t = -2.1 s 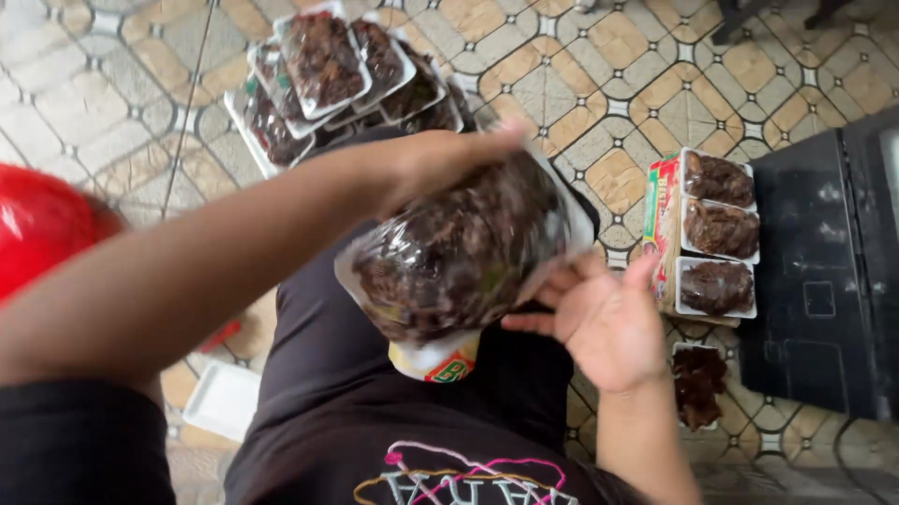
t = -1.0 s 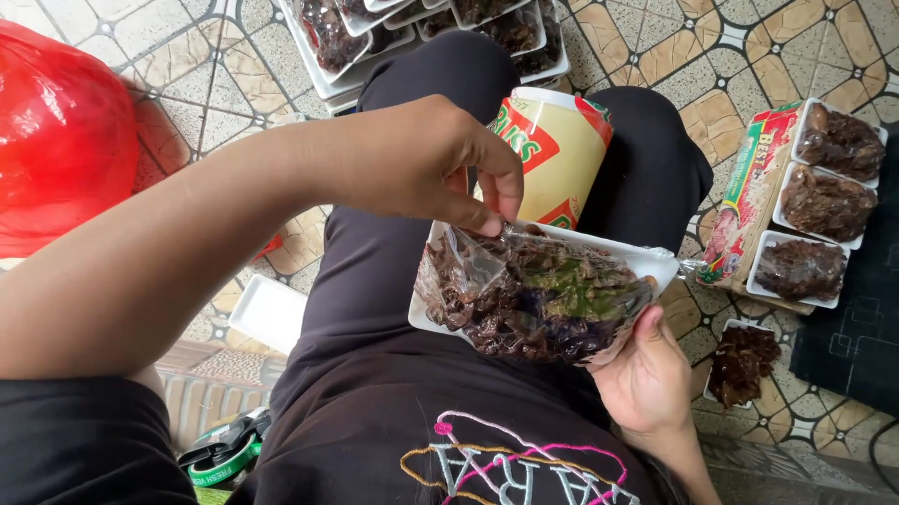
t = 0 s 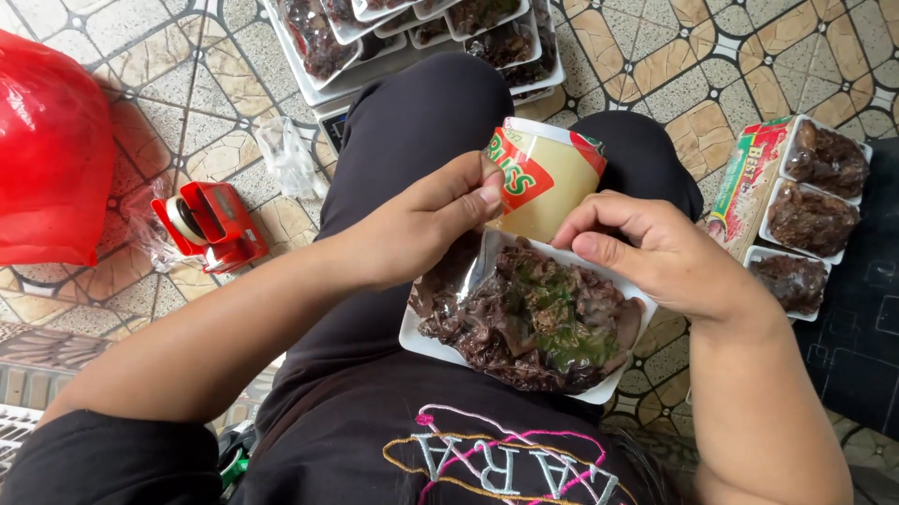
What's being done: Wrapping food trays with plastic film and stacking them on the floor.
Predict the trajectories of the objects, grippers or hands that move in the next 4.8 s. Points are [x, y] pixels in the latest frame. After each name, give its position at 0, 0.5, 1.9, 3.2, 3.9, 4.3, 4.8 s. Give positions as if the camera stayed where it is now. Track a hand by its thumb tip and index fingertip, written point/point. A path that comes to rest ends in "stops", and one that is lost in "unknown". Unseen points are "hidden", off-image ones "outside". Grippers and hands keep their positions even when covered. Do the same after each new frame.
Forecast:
film-wrapped tray of red and green leaves: [525, 317] [518, 305] [545, 358] [520, 344] stops
left hand: [495, 191]/[499, 207] [528, 185]/[515, 201] [530, 261]/[521, 263] [508, 192]/[507, 213] stops
right hand: [574, 242]/[556, 250] [598, 215]/[592, 242] [604, 259]/[608, 286] [592, 216]/[587, 244] [593, 209]/[587, 232] [594, 208]/[589, 231] [581, 211]/[579, 233]

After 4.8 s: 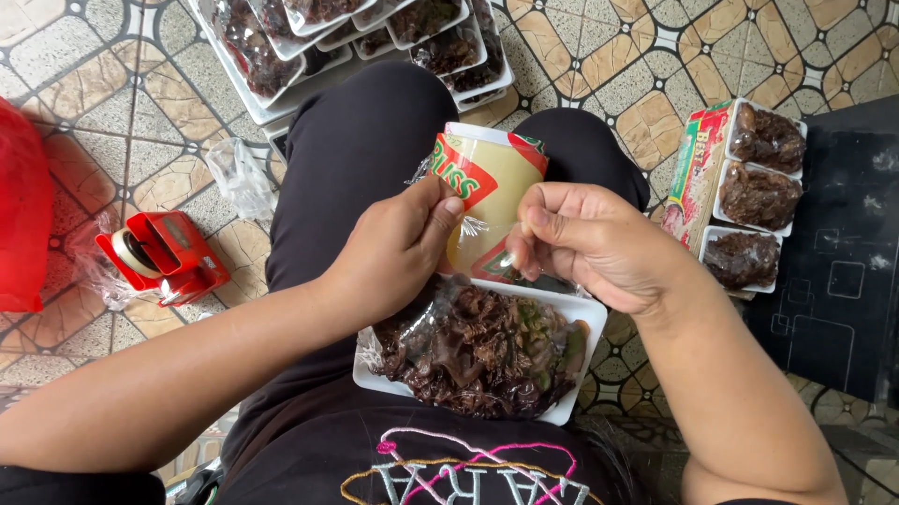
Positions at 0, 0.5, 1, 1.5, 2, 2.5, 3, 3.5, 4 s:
film-wrapped tray of red and green leaves: [480, 348] [478, 346] [478, 344] [475, 344] [481, 365] [494, 391] [491, 422] [479, 413] [453, 409]
left hand: [450, 196]/[452, 220] [453, 196]/[453, 221] [449, 198]/[452, 223] [445, 195]/[449, 221] [472, 221]/[476, 257] [455, 278]/[462, 309] [445, 336]/[458, 361] [438, 371]/[438, 401] [419, 386]/[435, 398]
right hand: [523, 210]/[525, 233] [527, 200]/[525, 227] [522, 198]/[527, 225] [516, 208]/[525, 235] [522, 266]/[516, 282] [519, 303]/[522, 323] [498, 360]/[509, 387] [519, 356]/[492, 335] [618, 374]/[505, 356]

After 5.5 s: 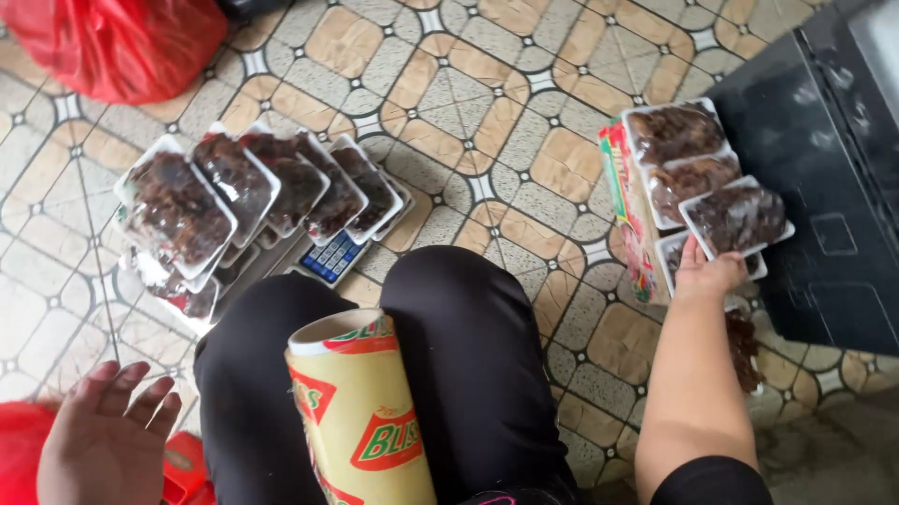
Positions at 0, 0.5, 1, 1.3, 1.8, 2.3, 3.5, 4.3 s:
film-wrapped tray of red and green leaves: [736, 217] [720, 223] hidden hidden hidden hidden [714, 208] [714, 208]
film-wrapped white tray of dark leaves: [176, 208] [176, 208] [176, 208] [166, 211] [149, 216] [41, 222] [518, 156] [583, 234]
film-wrapped white tray of dark leaves: [239, 182] [239, 182] [239, 182] [238, 172] [207, 172] [256, 121] hidden [545, 203]
left hand: [92, 379]/[113, 373] [79, 324]/[89, 322] [104, 211]/[134, 236] [116, 201]/[128, 232] [117, 206]/[104, 228] outside [416, 110]/[381, 67] [146, 214]/[140, 246]
right hand: [737, 259]/[728, 248] [750, 230]/[735, 207] [224, 144]/[238, 130] [216, 162]/[242, 146] [170, 175]/[194, 159] [218, 116]/[263, 93] [535, 136]/[518, 132] [587, 212]/[608, 211]

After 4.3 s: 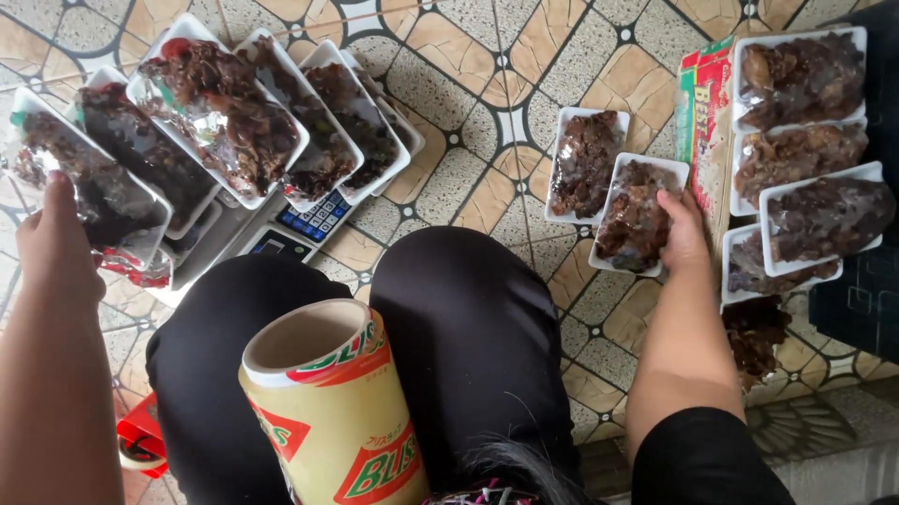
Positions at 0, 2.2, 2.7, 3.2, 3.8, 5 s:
film-wrapped white tray of dark leaves: [639, 215] [637, 271] stops
film-wrapped white tray of dark leaves: [87, 175] [550, 171] [605, 252] [599, 259] hidden hidden
film-wrapped white tray of dark leaves: [218, 112] [218, 112] [218, 112] [218, 112] [294, 95] [503, 167]
film-wrapped white tray of dark leaves: [148, 147] [148, 147] [148, 147] [148, 147] [149, 151] [128, 146]
left hand: [56, 172]/[62, 208] [457, 200]/[452, 57] unknown
right hand: [656, 194]/[676, 187] [650, 169]/[618, 147] [626, 248]/[644, 228] [629, 238]/[679, 209] [199, 130]/[217, 78] [487, 190]/[546, 158]

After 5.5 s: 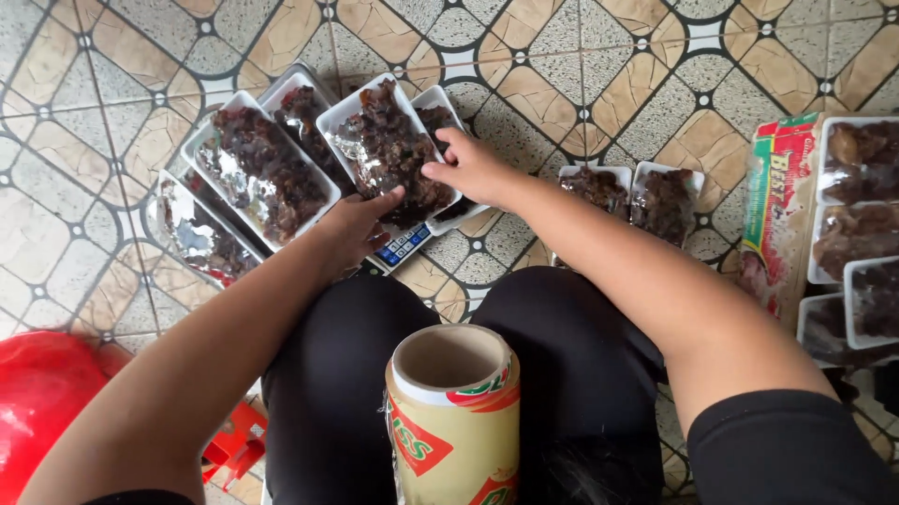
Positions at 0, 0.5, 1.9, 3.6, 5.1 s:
film-wrapped white tray of dark leaves: [382, 147] [444, 104] hidden [625, 209] [625, 209]
film-wrapped white tray of dark leaves: [264, 168] [264, 168] [190, 247] [413, 395] [695, 360]
film-wrapped white tray of dark leaves: [309, 123] [309, 123] [297, 161] [635, 258] [666, 222]
left hand: [403, 186]/[380, 198] [441, 178]/[427, 147] [172, 235]/[181, 258] [392, 319]/[450, 274] [182, 275]/[190, 270]
right hand: [422, 172]/[435, 137] [479, 104]/[470, 87] [288, 189]/[327, 141] [664, 321]/[694, 312] [715, 392]/[710, 386]

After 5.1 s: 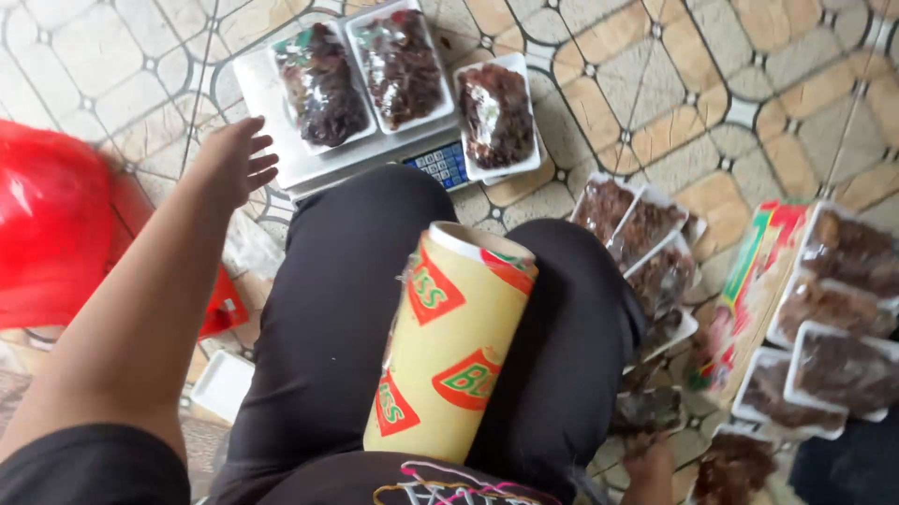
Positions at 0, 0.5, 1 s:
film-wrapped white tray of dark leaves: [323, 84] [297, 97] [291, 95]
left hand: [261, 118]/[262, 123] [304, 87]/[282, 107] [295, 86]/[286, 83]
right hand: [656, 441]/[653, 436] [706, 211]/[755, 193] [447, 59]/[456, 24]

